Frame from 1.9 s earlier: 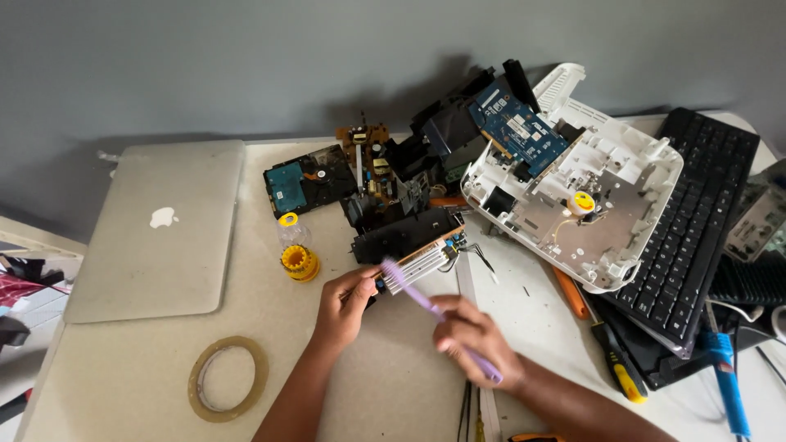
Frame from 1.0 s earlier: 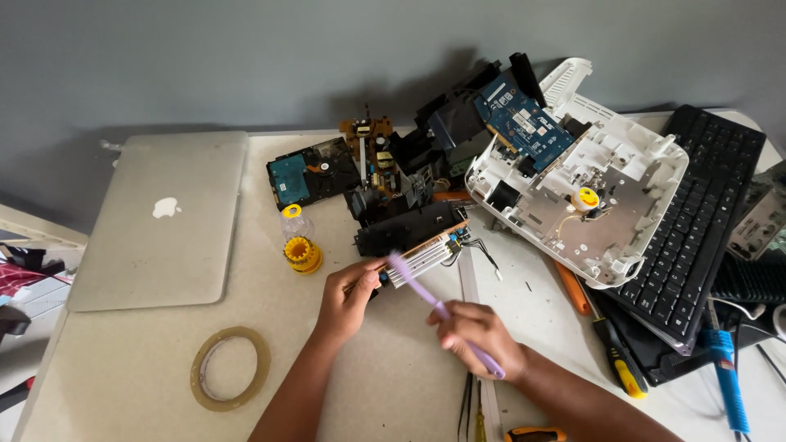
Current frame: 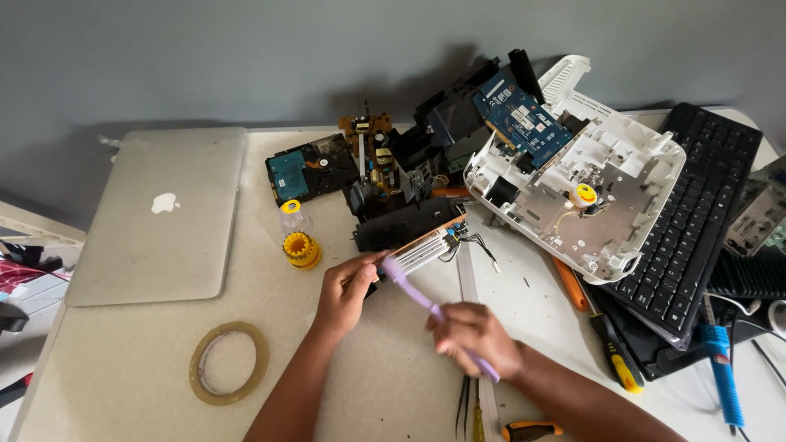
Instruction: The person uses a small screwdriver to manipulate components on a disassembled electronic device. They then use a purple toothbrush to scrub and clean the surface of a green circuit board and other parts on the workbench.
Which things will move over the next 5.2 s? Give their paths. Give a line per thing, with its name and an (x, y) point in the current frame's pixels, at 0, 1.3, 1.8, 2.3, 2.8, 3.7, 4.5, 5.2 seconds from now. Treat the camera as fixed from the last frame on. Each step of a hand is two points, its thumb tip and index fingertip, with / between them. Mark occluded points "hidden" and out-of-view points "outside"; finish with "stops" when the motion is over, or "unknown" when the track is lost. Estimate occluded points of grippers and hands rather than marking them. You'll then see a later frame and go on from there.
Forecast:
purple toothbrush: (440, 316) (471, 283) (472, 283) (471, 282) (465, 286) (442, 304) (470, 277) (465, 282)
right hand: (443, 341)/(438, 346) (468, 296)/(460, 312) (467, 298)/(455, 312) (469, 298)/(457, 310) (463, 306)/(450, 318) (438, 325)/(437, 339) (469, 292)/(458, 310) (457, 300)/(451, 313)

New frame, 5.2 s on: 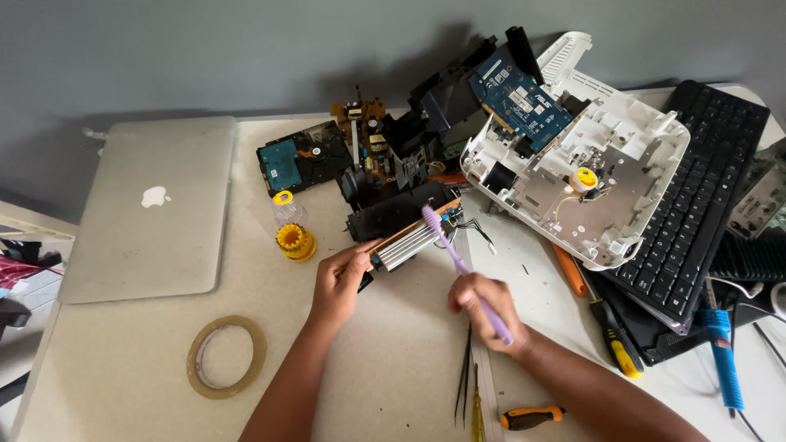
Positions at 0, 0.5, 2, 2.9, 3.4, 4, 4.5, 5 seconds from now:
purple toothbrush: (465, 274) (462, 280) (460, 278) (443, 301) (445, 301) (443, 299) (446, 296) (475, 294)
green circuit board with silver heatsink: (408, 238) (408, 238) (407, 240) (408, 244) (410, 244) (410, 242) (407, 241) (408, 261)
left hand: (364, 253)/(382, 240) (365, 253)/(383, 241) (363, 254)/(380, 242) (367, 258)/(383, 245) (368, 258)/(383, 246) (368, 257)/(386, 246) (364, 257)/(381, 245) (382, 282)/(385, 255)
right hand: (458, 293)/(451, 305) (456, 308)/(454, 320) (454, 305)/(443, 301) (440, 330)/(419, 309) (443, 334)/(417, 310) (442, 332)/(418, 311) (441, 327)/(425, 313) (469, 313)/(449, 303)

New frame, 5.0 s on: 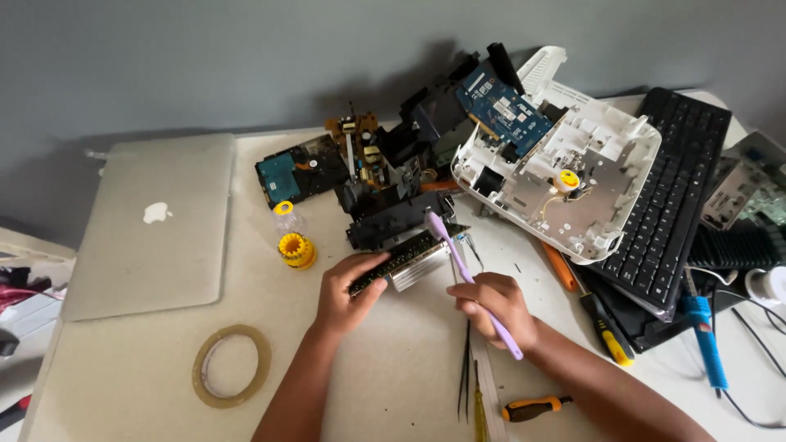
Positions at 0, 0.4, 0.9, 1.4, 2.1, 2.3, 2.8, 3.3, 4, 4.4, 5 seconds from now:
purple toothbrush: (473, 284) (478, 297) (487, 293) (483, 298) (499, 304) (516, 312) (455, 270) (521, 323) (482, 334) (463, 323) (550, 289)
green circuit board with silver heatsink: (408, 259) (406, 262) (412, 267) (422, 269) (429, 279) (436, 281) (421, 211) (471, 196) (414, 207) (407, 214) (400, 219)
black plastic housing tray: (397, 221) (397, 221) (397, 221) (397, 221) (397, 221) (397, 221) (423, 239) (457, 195) (460, 227) (459, 233) (495, 211)
left hand: (384, 279)/(386, 254) (385, 321)/(386, 264) (360, 284)/(336, 268) (374, 293)/(359, 287) (401, 286)/(390, 260) (386, 298)/(381, 265) (326, 237)/(372, 209) (399, 236)/(405, 203) (355, 242)/(356, 214) (350, 250)/(351, 220) (341, 250)/(349, 227)
right hand: (469, 302)/(449, 294) (458, 379)/(455, 292) (470, 319)/(465, 288) (472, 320)/(463, 297) (496, 363)/(467, 308) (509, 335)/(516, 312) (460, 284)/(450, 253) (497, 310)/(474, 302) (473, 313)/(463, 294) (443, 357)/(413, 340) (519, 285)/(492, 278)

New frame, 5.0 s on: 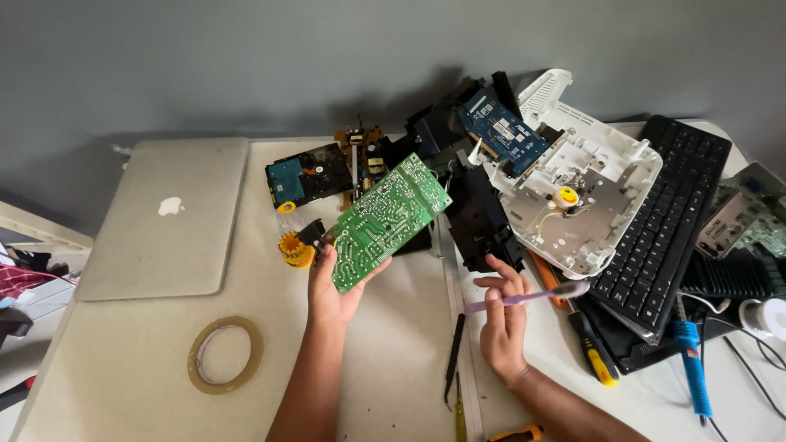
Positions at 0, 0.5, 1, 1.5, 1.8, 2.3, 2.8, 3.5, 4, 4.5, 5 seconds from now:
purple toothbrush: (526, 297) (464, 298) (461, 198) (453, 250) (439, 296) (436, 283) (432, 297) (428, 301) (425, 311) (431, 299) (433, 293)
green circuit board with silver heatsink: (387, 221) (376, 222) (372, 224) (391, 228) (403, 232) stops
black plastic housing tray: (481, 221) (470, 201) (474, 167) (482, 200) stops
left hand: (331, 246)/(342, 226) (330, 248)/(327, 236) (320, 249)/(325, 232) (344, 258)/(350, 222) (368, 269)/(367, 226) (367, 271)/(373, 250) (386, 279)/(385, 251) (377, 275)/(379, 249) (372, 273)/(380, 251) (369, 270)/(374, 250) (370, 268)/(371, 242)
right hand: (495, 291)/(473, 284) (448, 289)/(442, 268) (461, 196)/(460, 178) (456, 241)/(452, 212) (439, 315)/(440, 295) (452, 300)/(439, 281) (452, 312)/(435, 291) (454, 317)/(429, 300) (449, 324)/(426, 308) (453, 314)/(436, 298) (454, 306)/(429, 296)

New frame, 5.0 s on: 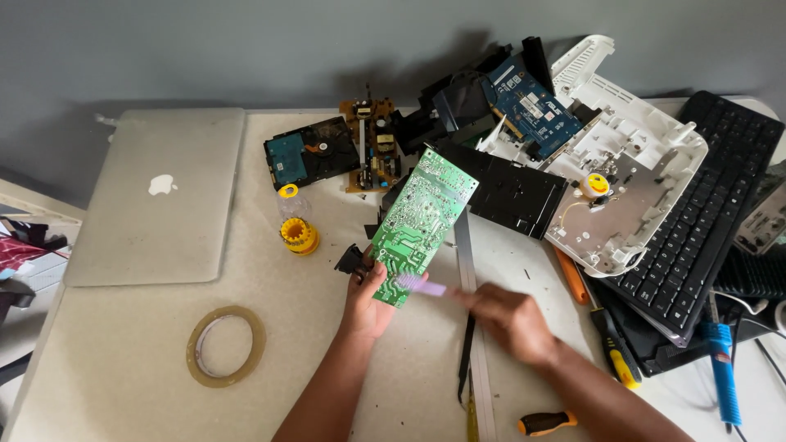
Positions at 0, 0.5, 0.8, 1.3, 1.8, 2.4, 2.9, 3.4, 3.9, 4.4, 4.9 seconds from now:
purple toothbrush: (452, 292) (452, 295) (440, 305) (440, 312) (436, 311) (450, 294) (452, 289) (461, 281) (449, 302) (466, 275) (451, 299)
left hand: (384, 263)/(385, 234) (385, 265)/(389, 242) (384, 264)/(392, 239) (385, 266)/(392, 241) (383, 266)/(390, 244) (371, 260)/(392, 237) stops
right hand: (475, 307)/(448, 296) (472, 308)/(455, 294) (459, 316)/(442, 301) (456, 320)/(439, 302) (456, 322)/(438, 303) (466, 309)/(454, 295) (472, 304)/(459, 287) (476, 301)/(466, 278) (467, 312)/(453, 308) (475, 290)/(468, 280) (463, 307)/(449, 292)

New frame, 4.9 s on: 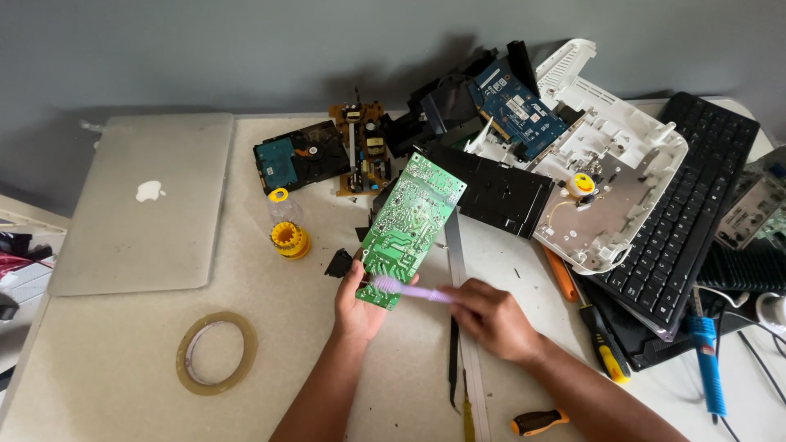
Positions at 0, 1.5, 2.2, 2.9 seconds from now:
purple toothbrush: (441, 297) (456, 263) (439, 289) (435, 289)
left hand: (357, 262)/(372, 235) (358, 258)/(373, 232) (350, 256)/(372, 231) (340, 257)/(380, 230)
right hand: (453, 304)/(439, 290) (469, 284)/(458, 264) (454, 299)/(437, 288) (466, 305)/(442, 284)

